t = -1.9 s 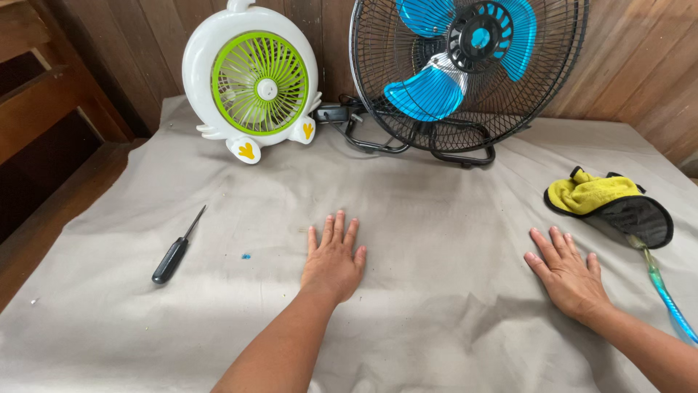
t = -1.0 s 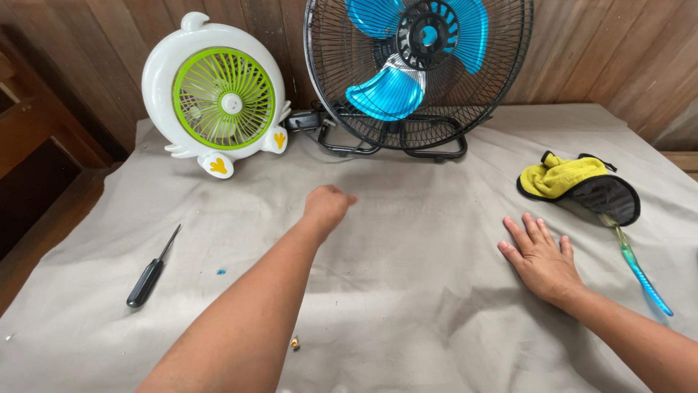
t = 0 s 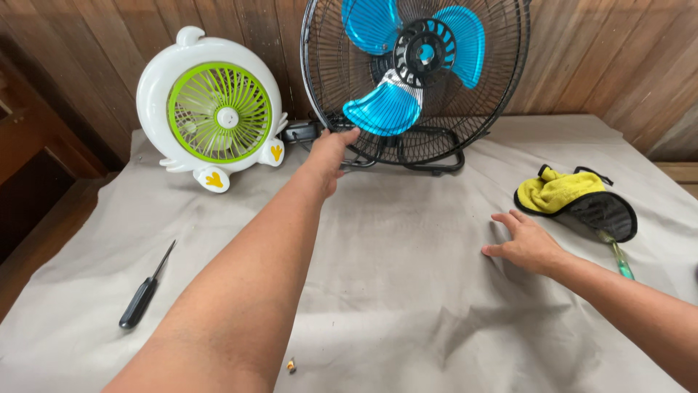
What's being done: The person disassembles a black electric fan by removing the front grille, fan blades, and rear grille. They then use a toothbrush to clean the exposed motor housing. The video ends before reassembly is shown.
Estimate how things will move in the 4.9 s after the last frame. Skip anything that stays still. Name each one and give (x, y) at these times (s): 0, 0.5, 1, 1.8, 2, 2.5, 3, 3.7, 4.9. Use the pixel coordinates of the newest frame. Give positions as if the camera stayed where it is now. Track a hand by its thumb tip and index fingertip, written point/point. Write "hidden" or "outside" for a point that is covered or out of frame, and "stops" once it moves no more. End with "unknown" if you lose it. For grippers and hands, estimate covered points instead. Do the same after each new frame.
black electric fan body with rear grille and stand: (408, 76) (408, 93) (410, 93) (426, 128) (429, 120) (427, 121) (429, 116) (419, 115) (420, 112)
black wire front grille: (420, 55) (422, 70) (428, 71) (455, 115) (456, 107) (452, 108) (454, 103) (449, 86) (446, 73)
blue three-blade fan propeller: (408, 61) (412, 75) (416, 75) (434, 122) (435, 115) (430, 111) (435, 106) (432, 97) (428, 89)
left hand: (358, 131)/(330, 129) (359, 131)/(332, 128) (367, 125)/(326, 113) (372, 198)/(334, 174) (372, 187)/(317, 156) (379, 167)/(289, 130) (379, 165)/(293, 134) (362, 79)/(286, 98) (321, 175)/(336, 188)
right hand: (486, 251)/(496, 217) (488, 164)/(504, 140) (496, 100)/(488, 91) (544, 164)/(540, 146) (543, 165)/(542, 149) (539, 164)/(549, 145) (540, 162)/(550, 144) (555, 73)/(524, 116) (512, 206)/(498, 206)

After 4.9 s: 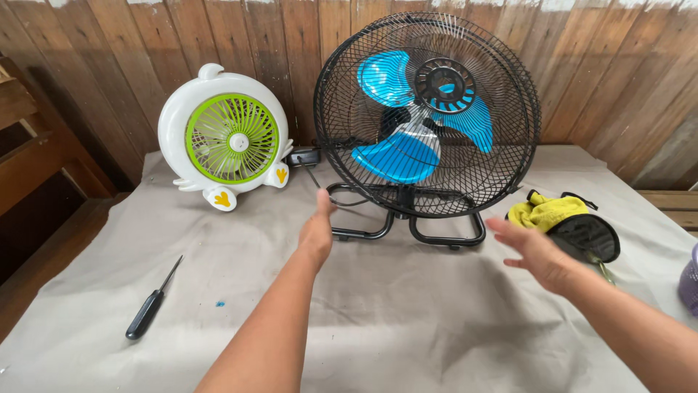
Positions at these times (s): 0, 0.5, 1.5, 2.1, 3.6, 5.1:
black wire front grille: (436, 100) (436, 100) (437, 105) (433, 102) (423, 99) (415, 85)
left hand: (323, 192)/(336, 205) (364, 245)/(347, 227) (358, 188)/(338, 178) (358, 196)/(330, 171) (344, 190)/(339, 185) (344, 162)/(327, 140)
right hand: (498, 221)/(487, 222) (467, 287)/(474, 243) (535, 190)/(531, 180) (527, 174)/(534, 158) (516, 178)/(519, 171) (518, 143)/(507, 134)

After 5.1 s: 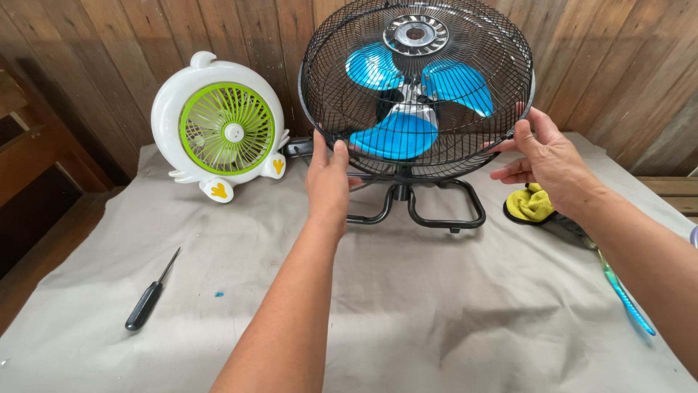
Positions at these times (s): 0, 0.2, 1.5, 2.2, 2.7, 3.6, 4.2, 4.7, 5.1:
black wire front grille: (416, 61) (420, 62) (485, 58) (257, 148) (236, 273) (238, 264) stops
black-handled screwdriver: (152, 294) (152, 294) (152, 294) (152, 294) (152, 294) (236, 216) (397, 308) (407, 347) (365, 342)
left hand: (342, 143)/(325, 120) (347, 146)/(325, 127) (378, 139)/(371, 130) (211, 202)/(237, 204) (126, 289)/(147, 282) (243, 239)/(229, 231) (401, 284)/(400, 268) (395, 286)/(401, 270) (404, 295)/(406, 276)
right hand: (523, 120)/(512, 111) (524, 126)/(487, 143) (563, 168)/(546, 154) (386, 235)/(358, 211) (362, 268)/(331, 275) (344, 234)/(339, 211) (433, 309)/(407, 309) (392, 357)/(371, 362) (386, 343)/(368, 344)

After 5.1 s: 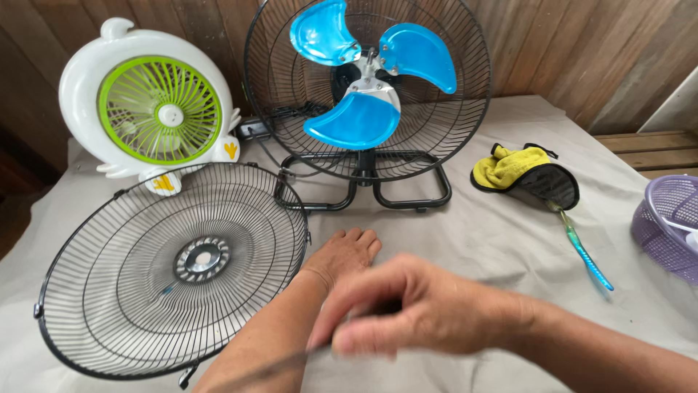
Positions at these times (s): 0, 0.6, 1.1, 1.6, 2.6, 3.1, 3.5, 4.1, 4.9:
black-handled screwdriver: (322, 345) (335, 327) hidden hidden hidden hidden hidden hidden hidden
purple plastic basket with a pink brush: (673, 225) (673, 225) (673, 225) (656, 217) (582, 170) (588, 170) stops
left hand: (369, 276)/(370, 256) (369, 273)/(368, 252) (361, 260)/(365, 252) (357, 261)/(363, 249) (354, 261)/(363, 246) (380, 206)/(379, 200) (388, 146)/(335, 80) (399, 149)/(353, 93) (342, 53)/(340, 60)
right hand: (340, 350)/(323, 351) (380, 325)/(359, 316) (627, 207)/(619, 193) (612, 218)/(607, 202) (579, 189)/(578, 164) (437, 139)/(434, 149) (432, 154)/(428, 162) (432, 155)/(431, 164) (409, 117)/(410, 104)

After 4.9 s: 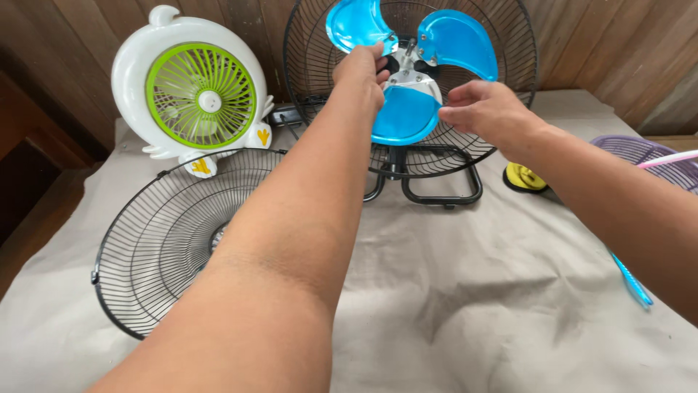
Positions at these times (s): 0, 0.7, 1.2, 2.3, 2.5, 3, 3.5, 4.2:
blue three-blade fan propeller: (407, 57) (416, 59) (417, 58) (429, 11) (422, 14) (213, 157) (216, 238) (220, 240)
left hand: (383, 43)/(381, 50) (421, 37)/(390, 57) (420, 40)/(401, 53) (418, 22)/(412, 19) (410, 19)/(404, 17) (196, 160)/(199, 155) (182, 239)/(145, 273) (389, 123)/(383, 90)
right hand: (448, 110)/(449, 97) (436, 115)/(435, 100) (437, 110)/(434, 99) (455, 80)/(449, 67) (454, 82)/(445, 70) (417, 178)/(415, 163) (416, 178)/(413, 166) (418, 151)/(429, 104)

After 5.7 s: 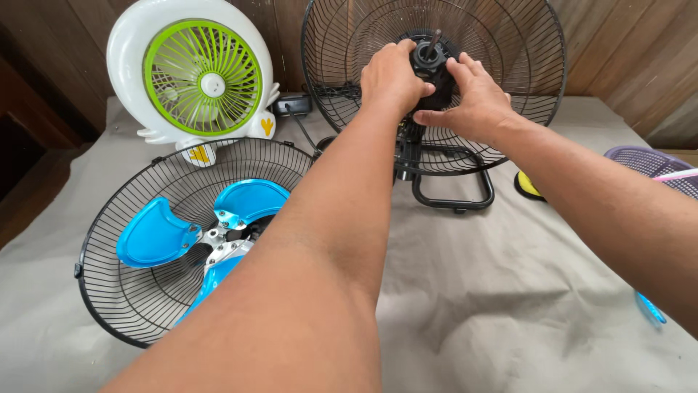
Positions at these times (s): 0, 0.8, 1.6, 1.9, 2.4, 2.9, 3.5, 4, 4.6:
left hand: (432, 87)/(414, 38) (425, 92)/(412, 29) (424, 92)/(412, 35) (418, 88)/(402, 47) (422, 97)/(407, 36) (412, 84)/(413, 56) (411, 93)/(407, 44) (421, 93)/(410, 62) (416, 97)/(410, 62)

